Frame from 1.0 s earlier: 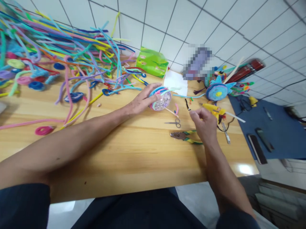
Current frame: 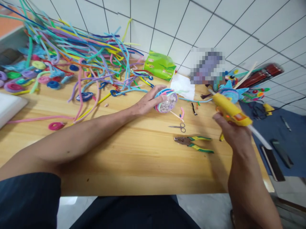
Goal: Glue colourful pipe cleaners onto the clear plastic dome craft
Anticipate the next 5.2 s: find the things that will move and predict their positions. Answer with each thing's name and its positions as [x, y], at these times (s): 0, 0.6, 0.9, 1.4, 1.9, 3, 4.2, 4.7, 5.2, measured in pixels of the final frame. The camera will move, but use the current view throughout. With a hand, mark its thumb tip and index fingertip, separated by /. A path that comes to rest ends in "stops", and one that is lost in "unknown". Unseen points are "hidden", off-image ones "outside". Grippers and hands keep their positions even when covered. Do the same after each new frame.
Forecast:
yellow hot glue gun: [229, 109] [189, 106] [187, 107] [188, 107] [187, 107] [186, 108] [190, 108] [186, 110] [186, 109]
right hand: [208, 115]/[210, 112] [193, 107]/[186, 106] [190, 108]/[185, 107] [191, 108]/[186, 107] [190, 108]/[185, 105] [190, 107]/[186, 105] [195, 108]/[189, 109] [191, 109]/[185, 111] [191, 109]/[186, 111]

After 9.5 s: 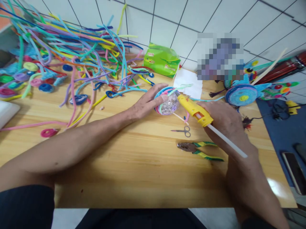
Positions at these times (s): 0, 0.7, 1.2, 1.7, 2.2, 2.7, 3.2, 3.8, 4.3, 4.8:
yellow hot glue gun: [195, 109] [191, 113] [192, 112] [192, 113] [193, 112] [191, 114] [194, 112] [196, 112] [206, 113] [216, 115]
right hand: [201, 111]/[193, 110] [197, 112]/[192, 114] [197, 113]/[191, 113] [197, 113]/[192, 116] [199, 113]/[191, 113] [195, 114]/[190, 115] [200, 113]/[191, 113] [202, 113]/[195, 114] unknown

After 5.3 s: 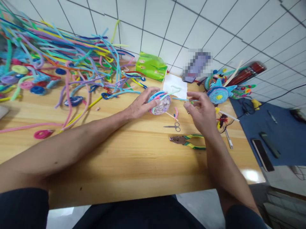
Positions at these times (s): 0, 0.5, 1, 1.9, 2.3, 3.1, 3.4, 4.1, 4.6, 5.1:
left hand: [160, 102]/[160, 91] [161, 102]/[160, 91] [161, 104]/[161, 92] [163, 104]/[161, 93] [164, 106]/[161, 94] [163, 106]/[161, 94] [161, 102]/[162, 94] [158, 111]/[163, 92] [162, 106]/[163, 93] [161, 113]/[164, 93]
right hand: [184, 104]/[184, 97] [168, 96]/[170, 98] [168, 99]/[170, 102] [166, 101]/[170, 105] [166, 103]/[169, 105] [168, 104]/[169, 105] [167, 104]/[169, 106] stops

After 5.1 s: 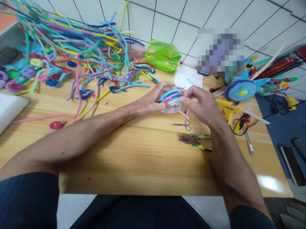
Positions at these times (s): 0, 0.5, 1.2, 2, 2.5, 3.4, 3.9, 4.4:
left hand: [171, 109]/[176, 87] [170, 110]/[177, 89] [171, 109]/[177, 89] [175, 104]/[176, 89] [173, 103]/[176, 87] stops

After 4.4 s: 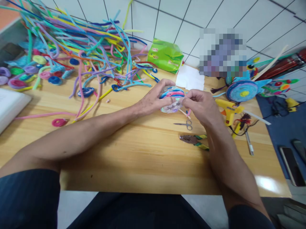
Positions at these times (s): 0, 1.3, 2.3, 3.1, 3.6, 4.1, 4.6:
yellow hot glue gun: [229, 109] [229, 109] hidden [206, 99] [202, 99] stops
left hand: [175, 101]/[175, 87] [174, 100]/[174, 85] [172, 97]/[171, 83] [172, 92]/[170, 81] stops

